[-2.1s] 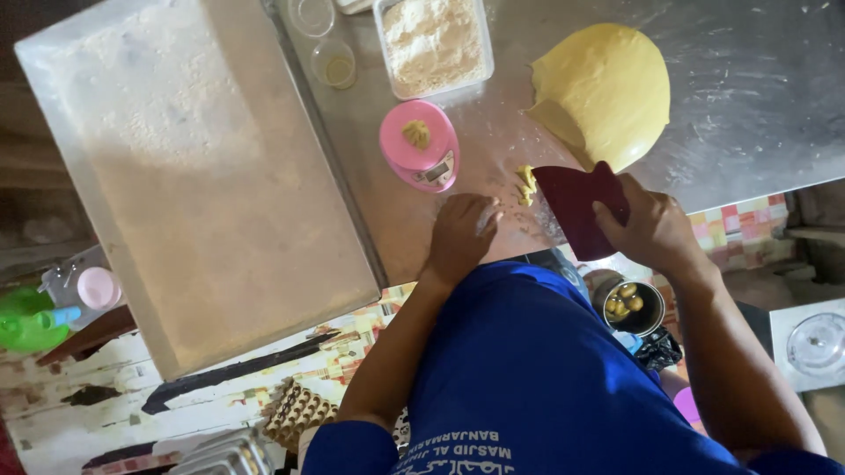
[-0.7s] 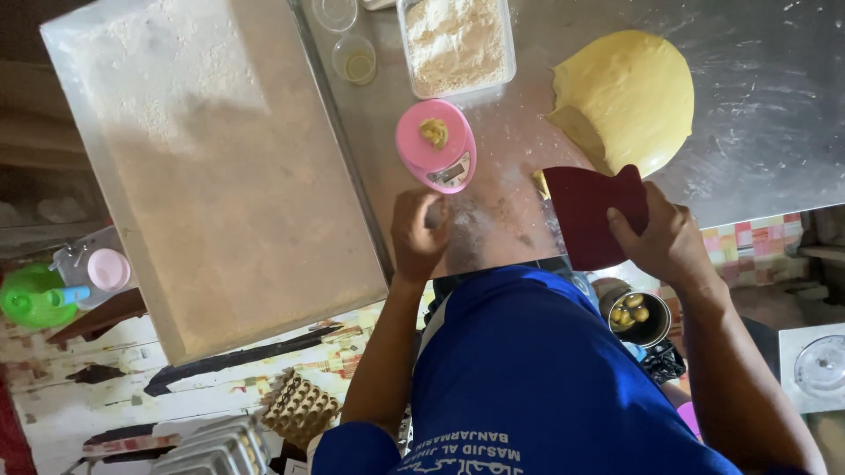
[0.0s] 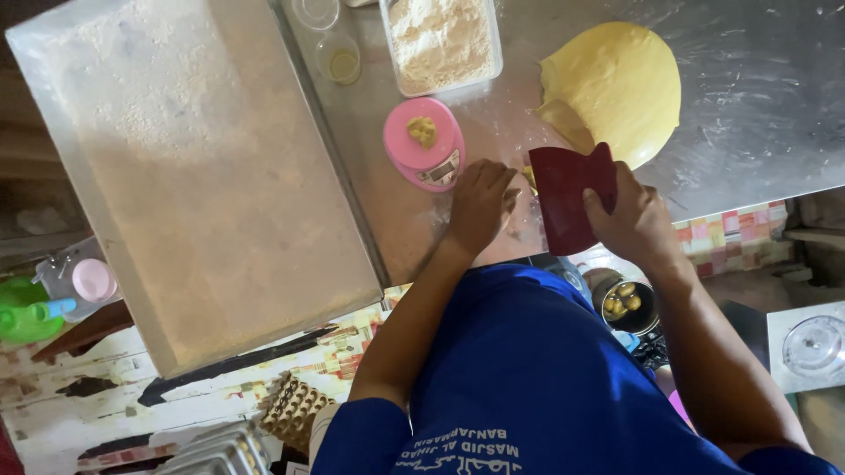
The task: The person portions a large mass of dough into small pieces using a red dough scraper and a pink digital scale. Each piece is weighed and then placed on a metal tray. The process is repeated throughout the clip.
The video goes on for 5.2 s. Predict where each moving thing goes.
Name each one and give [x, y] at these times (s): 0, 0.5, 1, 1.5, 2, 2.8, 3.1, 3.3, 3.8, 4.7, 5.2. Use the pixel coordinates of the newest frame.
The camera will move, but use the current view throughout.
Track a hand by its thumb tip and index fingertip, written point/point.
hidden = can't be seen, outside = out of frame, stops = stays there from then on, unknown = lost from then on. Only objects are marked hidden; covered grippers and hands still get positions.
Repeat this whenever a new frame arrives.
red dough scraper: [572, 197] [553, 188] [578, 186] [658, 151] [766, 144] [733, 120] [681, 122] [623, 134] [571, 120] [642, 165] [605, 179]
small yellow dough piece: [422, 131] [422, 131] [428, 128] [593, 6] outside outside hidden hidden hidden hidden hidden
left hand: [519, 190]/[516, 172] [527, 184]/[521, 169] [431, 140]/[423, 121] [581, 29]/outside outside outside [581, 98]/[574, 99] [602, 160]/[597, 144] [599, 175]/[594, 164] [455, 135]/[413, 104] [456, 186]/[452, 177]
right hand: [584, 199]/[600, 187] [566, 189]/[587, 164] [591, 185]/[612, 174] [676, 156]/[704, 132] [795, 148]/[804, 157] [749, 126]/[775, 117] [695, 129]/[695, 117] [662, 142]/[653, 135] [593, 135]/[602, 125] [669, 169]/[688, 167] [630, 184]/[645, 176]

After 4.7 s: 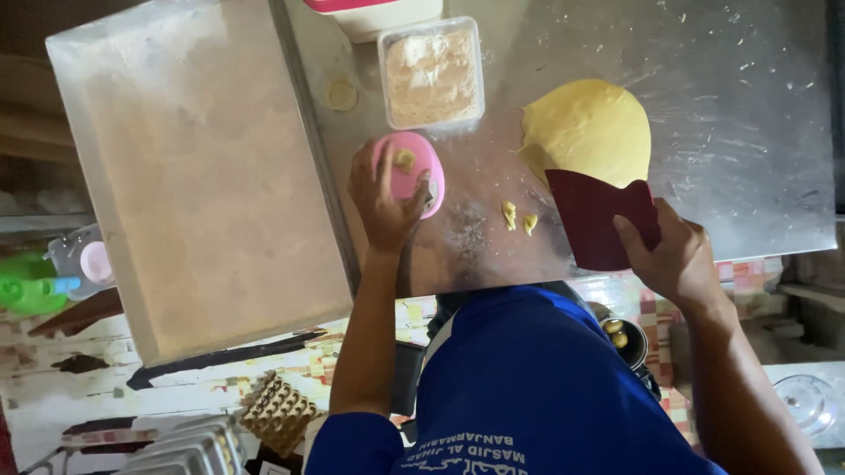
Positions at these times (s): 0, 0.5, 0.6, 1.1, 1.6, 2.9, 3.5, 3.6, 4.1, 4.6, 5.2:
red dough scraper: [599, 218] [565, 227] [559, 227] [532, 224] [510, 206] [549, 235] [551, 224] [573, 227] [573, 242] [575, 242] [603, 246]
small yellow dough piece: [404, 160] [402, 157] [402, 157] [402, 157] [402, 157] [402, 157] [402, 157] [402, 157] [402, 157] [404, 159] [482, 123]
left hand: [424, 174]/[388, 142] [423, 220]/[420, 212] [443, 231]/[444, 221] [508, 232]/[505, 199] [462, 202]/[452, 186] [489, 217]/[486, 200] [474, 204]/[474, 187] [434, 182]/[430, 166] [365, 176]/[362, 176] [418, 171]/[392, 138] [475, 124]/[470, 97]
right hand: [622, 225]/[641, 224] [586, 235]/[602, 229] [577, 232]/[593, 227] [545, 229]/[559, 216] [527, 206]/[545, 167] [557, 238]/[572, 231] [561, 228]/[576, 225] [585, 231]/[599, 231] [589, 246]/[611, 251] [595, 251]/[610, 245] [626, 257]/[641, 258]

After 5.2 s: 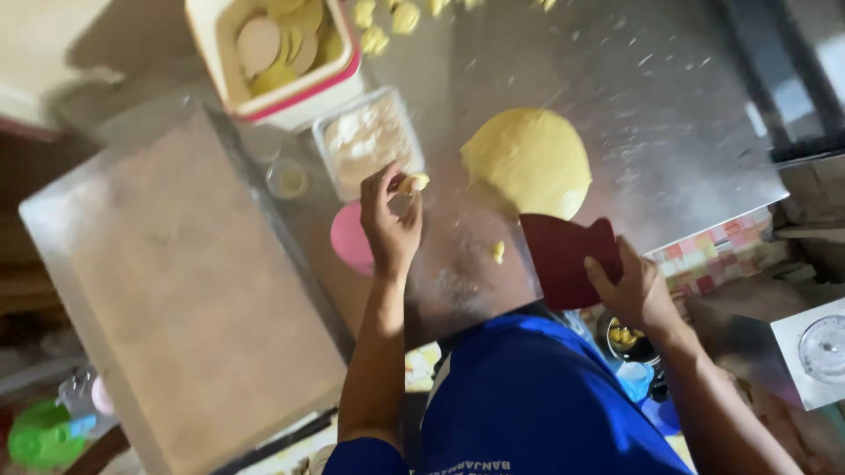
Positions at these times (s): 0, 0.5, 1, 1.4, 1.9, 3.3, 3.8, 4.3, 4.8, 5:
red dough scraper: [568, 257] [656, 220] [587, 160] [534, 191] [471, 208] [511, 195] [543, 260] [383, 248] [321, 241] [393, 220]
small yellow dough piece: [415, 183] [508, 7] stops
small yellow dough piece: hidden hidden hidden hidden [494, 244] [470, 232] [355, 236] stops
left hand: [410, 185]/[396, 165] [512, 1]/outside [478, 104]/[475, 98] [493, 217]/[492, 207] [509, 243]/[498, 235] [462, 235]/[456, 229] [376, 239]/[350, 233] [357, 247]/[341, 241] [324, 264]/[315, 259] [344, 289]/[328, 284]
right hand: [591, 263]/[607, 259] [684, 226]/[691, 223] [610, 162]/[609, 151] [572, 197]/[567, 192] [514, 212]/[497, 207] [515, 196]/[529, 185] [560, 259]/[581, 260] [389, 245]/[401, 231] [325, 240]/[338, 220] [397, 211]/[404, 196]

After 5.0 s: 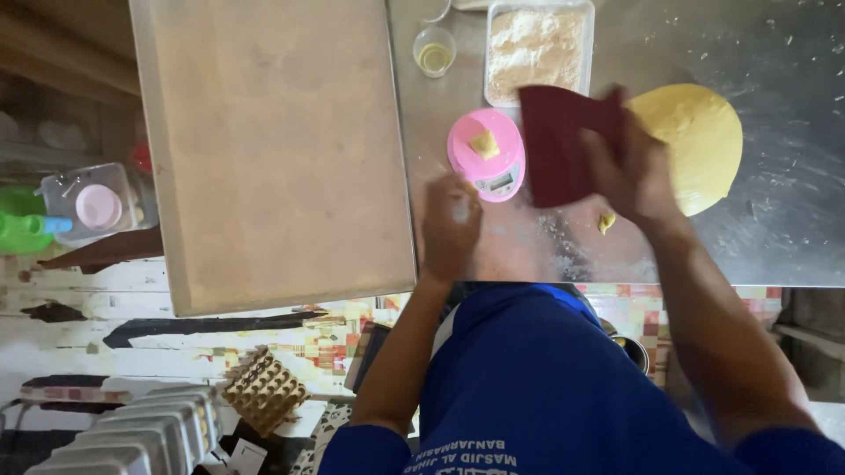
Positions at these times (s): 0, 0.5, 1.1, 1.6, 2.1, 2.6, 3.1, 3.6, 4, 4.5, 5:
red dough scraper: [568, 142] [648, 229] [496, 147] [464, 140] [624, 226] [613, 243] [631, 244] [722, 240] [793, 262] [761, 191] [687, 199]
small yellow dough piece: [485, 144] [485, 144] [485, 144] [485, 144] [485, 144] [485, 144] [493, 145] [632, 81] outside outside hidden
left hand: [473, 194]/[461, 182] [591, 252]/[583, 224] [478, 176]/[472, 167] [479, 166]/[476, 164] [565, 225]/[562, 228] [556, 237]/[557, 219] [496, 165]/[493, 135] [609, 92]/[627, 71] outside [683, 57]/[692, 45] [635, 219]/[633, 183]
right hand: [581, 135]/[596, 122] [671, 235]/[688, 226] [530, 154]/[533, 151] [490, 144]/[499, 138] [649, 228]/[665, 233] [628, 247]/[653, 248] [652, 248]/[674, 244] [738, 248]/[759, 258] [825, 273]/[832, 284] [780, 195]/[799, 188] [713, 204]/[721, 204]

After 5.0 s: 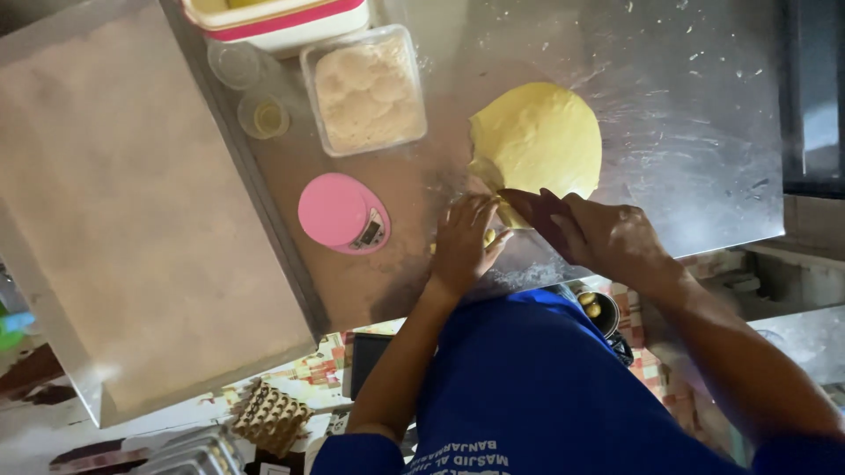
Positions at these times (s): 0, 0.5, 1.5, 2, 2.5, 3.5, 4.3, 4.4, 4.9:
red dough scraper: [539, 218] [492, 199] [509, 255] [499, 268] [508, 269] [497, 262] [597, 256] [620, 259] [579, 198]
small yellow dough piece: hidden [465, 217] [322, 223] [322, 223] [322, 223] [326, 221] outside outside outside
left hand: [511, 233]/[497, 201] [459, 215]/[454, 209] [376, 280]/[383, 259] [442, 257]/[436, 243] [348, 252]/[337, 234] [348, 231]/[307, 207] outside outside [458, 95]/[466, 90]
right hand: [561, 221]/[571, 217] [501, 193]/[519, 180] [526, 253]/[547, 248] [507, 270]/[525, 266] [521, 271]/[542, 270] [512, 264]/[528, 259] [620, 260]/[634, 255] [642, 267]/[660, 270] [594, 205]/[613, 196]

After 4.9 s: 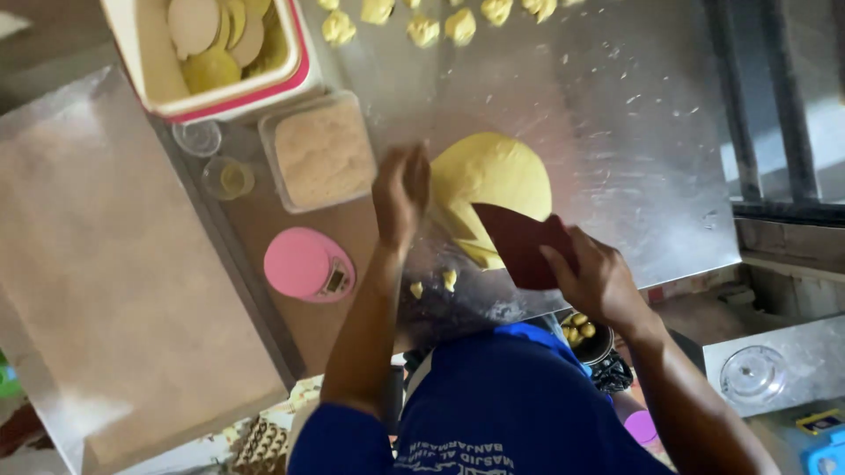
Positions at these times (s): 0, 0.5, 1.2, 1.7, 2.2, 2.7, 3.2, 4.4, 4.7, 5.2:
red dough scraper: [524, 245] [429, 221] [417, 197] [453, 235] [422, 207] [466, 256] [401, 233] [455, 306] [445, 312] [379, 335]
small yellow dough piece: hidden hidden [430, 227] [427, 217] [408, 221] [395, 240] [408, 241] [269, 295] stops
left hand: [403, 152]/[410, 148] [432, 227]/[419, 214] [427, 233]/[420, 217] [433, 237]/[418, 209] [405, 230]/[403, 219] [386, 252]/[377, 237] [409, 246]/[404, 236] [237, 335]/[229, 322] [310, 345]/[309, 340] [308, 314]/[295, 310]
right hand: [538, 253]/[556, 243] [447, 231]/[453, 223] [424, 200]/[438, 185] [457, 235]/[474, 217] [430, 196]/[441, 184] [472, 252]/[493, 248] [415, 242]/[426, 227] [471, 307]/[491, 305] [457, 315]/[470, 301] [398, 333]/[381, 297]

